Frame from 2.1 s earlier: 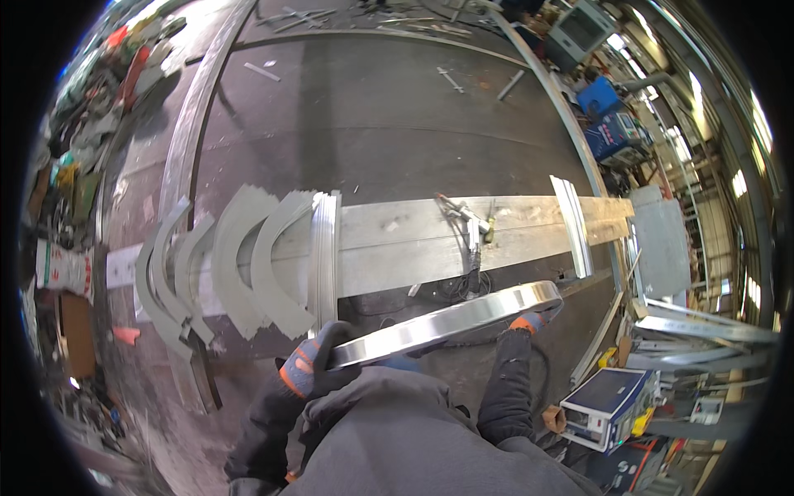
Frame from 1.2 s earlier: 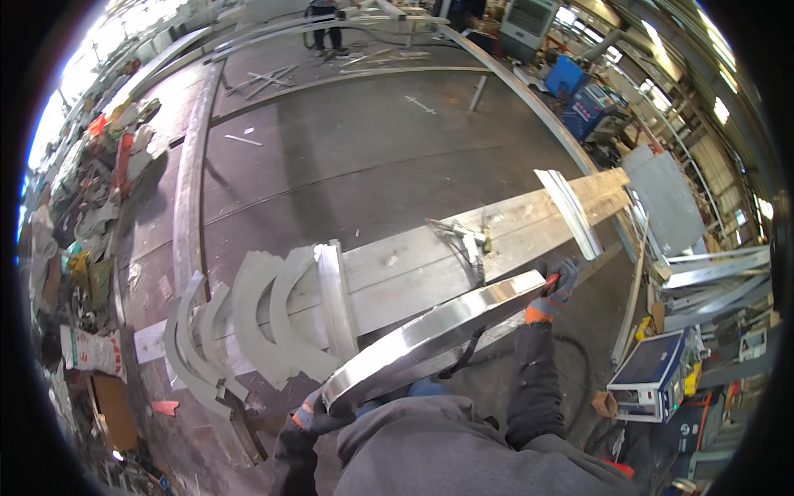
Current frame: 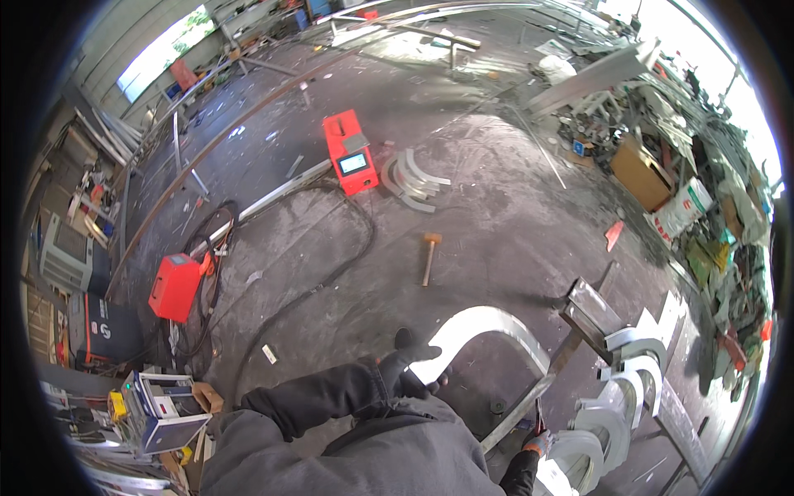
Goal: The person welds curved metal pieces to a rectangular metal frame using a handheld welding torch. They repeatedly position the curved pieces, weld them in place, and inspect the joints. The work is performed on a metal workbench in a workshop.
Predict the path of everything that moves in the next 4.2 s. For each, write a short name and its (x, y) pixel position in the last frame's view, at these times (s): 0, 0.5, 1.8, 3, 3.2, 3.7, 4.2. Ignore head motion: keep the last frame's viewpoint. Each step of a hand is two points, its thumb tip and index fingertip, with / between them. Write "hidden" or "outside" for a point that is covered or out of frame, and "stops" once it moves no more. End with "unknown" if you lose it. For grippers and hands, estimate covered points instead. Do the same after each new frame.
curved square metal tube: (486, 319) (388, 229) (396, 203) (387, 181) stops
red-handled pliers: (540, 424) (426, 300) (434, 193) (413, 326) (407, 355) (424, 314) (364, 424)
left hand: (439, 348)/(447, 367) (393, 235)/(399, 236) (428, 313)/(424, 319) (324, 230)/(331, 233) (340, 231)/(341, 236) (389, 268)/(392, 268) (431, 304)/(429, 307)
right hand: (536, 430)/(544, 427) (427, 318)/(422, 324) (436, 195)/(441, 194) (427, 360)/(431, 361) (395, 352)/(398, 356) (402, 316)/(418, 321) (369, 422)/(364, 415)

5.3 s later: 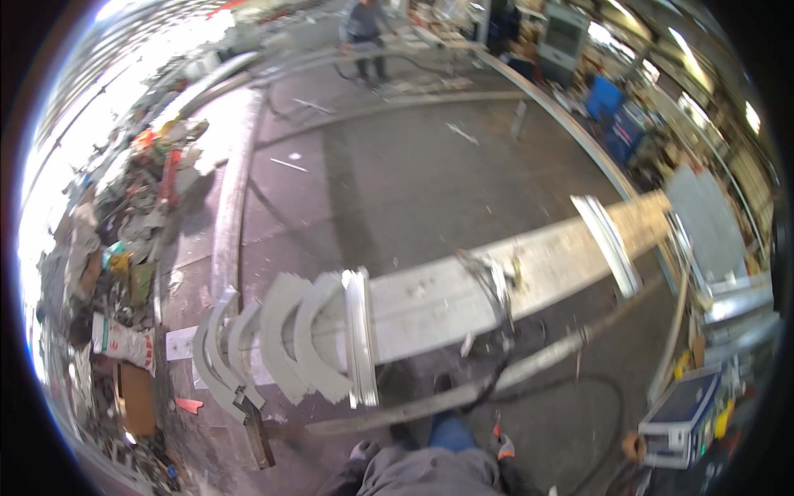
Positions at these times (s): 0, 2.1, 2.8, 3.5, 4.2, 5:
curved square metal tube: (237, 341) (294, 327) (334, 307) (328, 321) (323, 313) (342, 298)
red-handled pliers: (498, 428) (407, 323) stops
left hand: (381, 447)/(377, 446) (340, 386)/(353, 382) (372, 382)/(384, 382) (375, 391)/(388, 396) (373, 404)/(380, 408) (375, 404)/(363, 399)
right hand: (491, 434)/(491, 437) (394, 350)/(390, 351) (374, 352)/(374, 363) (364, 369)/(365, 367) (359, 379)/(360, 382) (358, 295)/(366, 280)

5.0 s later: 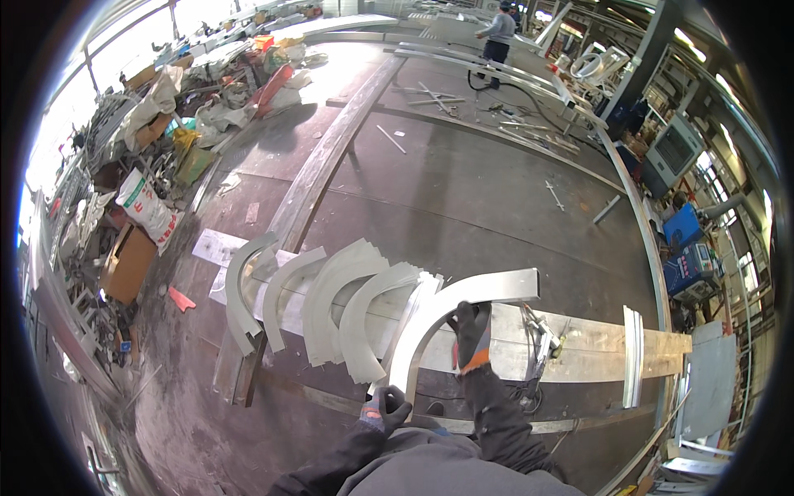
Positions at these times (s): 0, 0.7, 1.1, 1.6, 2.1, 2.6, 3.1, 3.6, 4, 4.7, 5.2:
curved square metal tube: (444, 301) (465, 319) (456, 328) (443, 335) (443, 336) (453, 333) (461, 352) (450, 346) (451, 351) (458, 344) (318, 313)
left hand: (409, 405)/(397, 395) (441, 401)/(439, 370) (445, 411)/(433, 389) (442, 412)/(427, 388) (447, 411)/(433, 390) (445, 401)/(435, 385) (418, 418)/(408, 399) (453, 409)/(440, 389) (449, 420)/(444, 400) (454, 413)/(448, 397) (329, 341)/(320, 339)
right hand: (460, 306)/(466, 295) (473, 327)/(444, 310) (457, 363)/(448, 336) (444, 366)/(440, 341) (459, 353)/(441, 342) (450, 365)/(446, 342) (458, 366)/(456, 348) (446, 366)/(442, 354) (445, 381)/(450, 362) (451, 377)/(455, 356) (469, 392)/(466, 390)

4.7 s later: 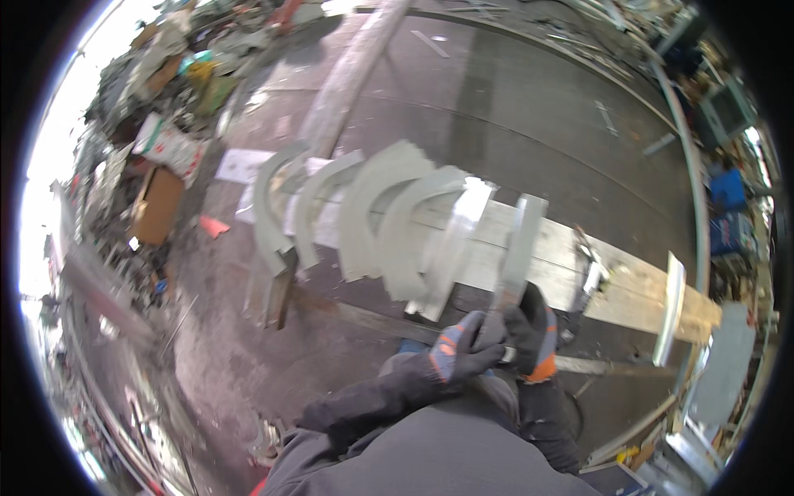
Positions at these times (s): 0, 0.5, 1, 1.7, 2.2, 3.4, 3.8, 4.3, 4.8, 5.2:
curved square metal tube: (515, 267) (352, 224) (319, 198) (462, 217) (545, 258) (567, 254) (575, 244) stops
handheld welding torch: (591, 270) (591, 270) (591, 270) (591, 270) (595, 267) (657, 311) (664, 301) (649, 302) (657, 287) (643, 299)
left hand: (503, 350)/(497, 329) (365, 255)/(356, 253) (334, 216)/(315, 216) (451, 265)/(452, 257) (549, 298)/(541, 295) (569, 294)/(557, 290) (576, 283)/(568, 274) (579, 278)/(567, 273) stops
right hand: (505, 307)/(510, 281) (514, 319)/(511, 316) (497, 341)/(495, 339) (541, 344)/(550, 343) (570, 299)/(582, 299) (621, 394)/(596, 389) (634, 391)/(600, 384) (617, 383)/(597, 360) (624, 375)/(600, 351) (612, 385)/(594, 364)

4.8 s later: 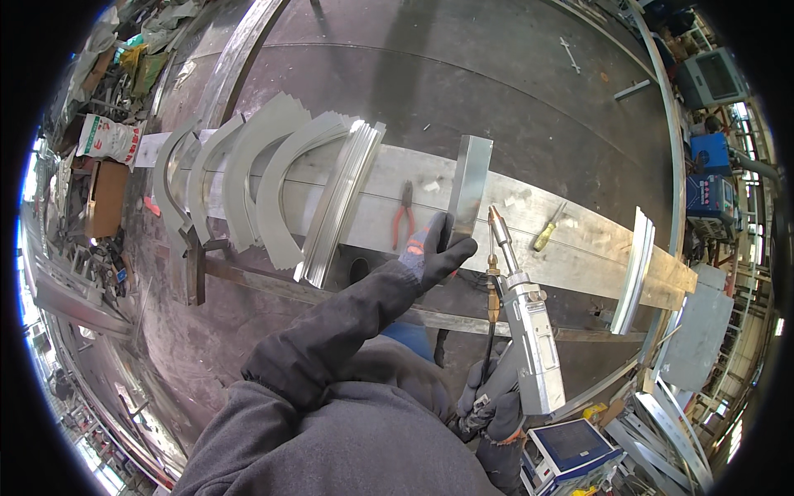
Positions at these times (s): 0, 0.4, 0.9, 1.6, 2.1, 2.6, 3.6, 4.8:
curved square metal tube: (466, 198) (469, 197) (470, 196) (472, 194) (472, 191) (463, 187) (466, 178) (470, 176)
handheld welding torch: (527, 320) (524, 315) (521, 313) (520, 312) (520, 317) (535, 326) (512, 299) (506, 293)
left hand: (475, 245)/(461, 231) (475, 246)/(460, 237) (476, 246)/(461, 237) (477, 243)/(464, 236) (476, 239)/(464, 222) (466, 250)/(456, 231) (467, 234)/(455, 218) (465, 234)/(456, 214)
right hand: (509, 402)/(495, 349) (503, 400)/(494, 358) (489, 397)/(486, 371) (488, 395)/(488, 368) (492, 400)/(484, 374) (506, 407)/(478, 382) (489, 382)/(481, 367) (484, 368)/(480, 355)

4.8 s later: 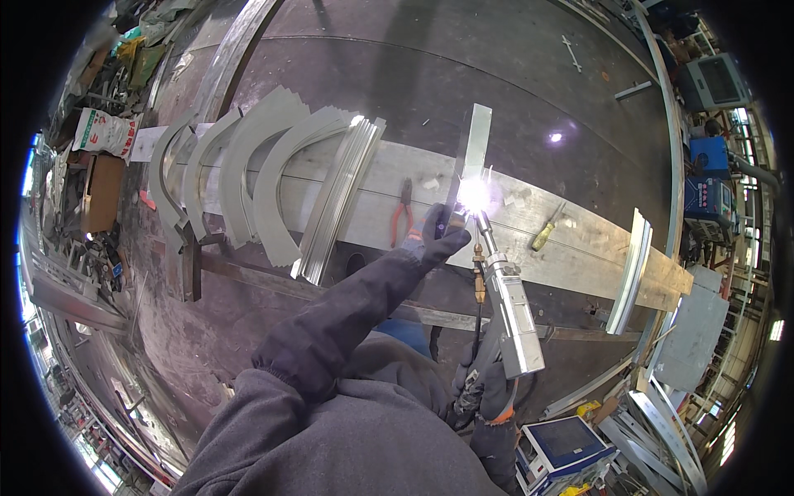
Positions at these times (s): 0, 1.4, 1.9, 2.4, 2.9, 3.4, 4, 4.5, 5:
curved square metal tube: (471, 176) (461, 197) stops
handheld welding torch: (509, 300) (520, 287) (514, 281) (507, 281) (504, 289) (501, 278) (513, 288) (513, 275) (512, 277)
left hand: (465, 234)/(456, 214) (465, 227)/(458, 224) (464, 233)/(457, 228) (465, 232)/(457, 226) (465, 230)/(459, 223) (465, 229)/(461, 222) (460, 246)/(452, 241) (467, 214)/(458, 213) (465, 234)/(457, 232)
right hand: (482, 369)/(478, 355) (512, 331)/(479, 338) (507, 314)/(471, 328) (504, 314)/(467, 330) (488, 335)/(475, 324) (501, 310)/(467, 327) (509, 324)/(472, 329) (512, 312)/(472, 314) (511, 315)/(472, 325)

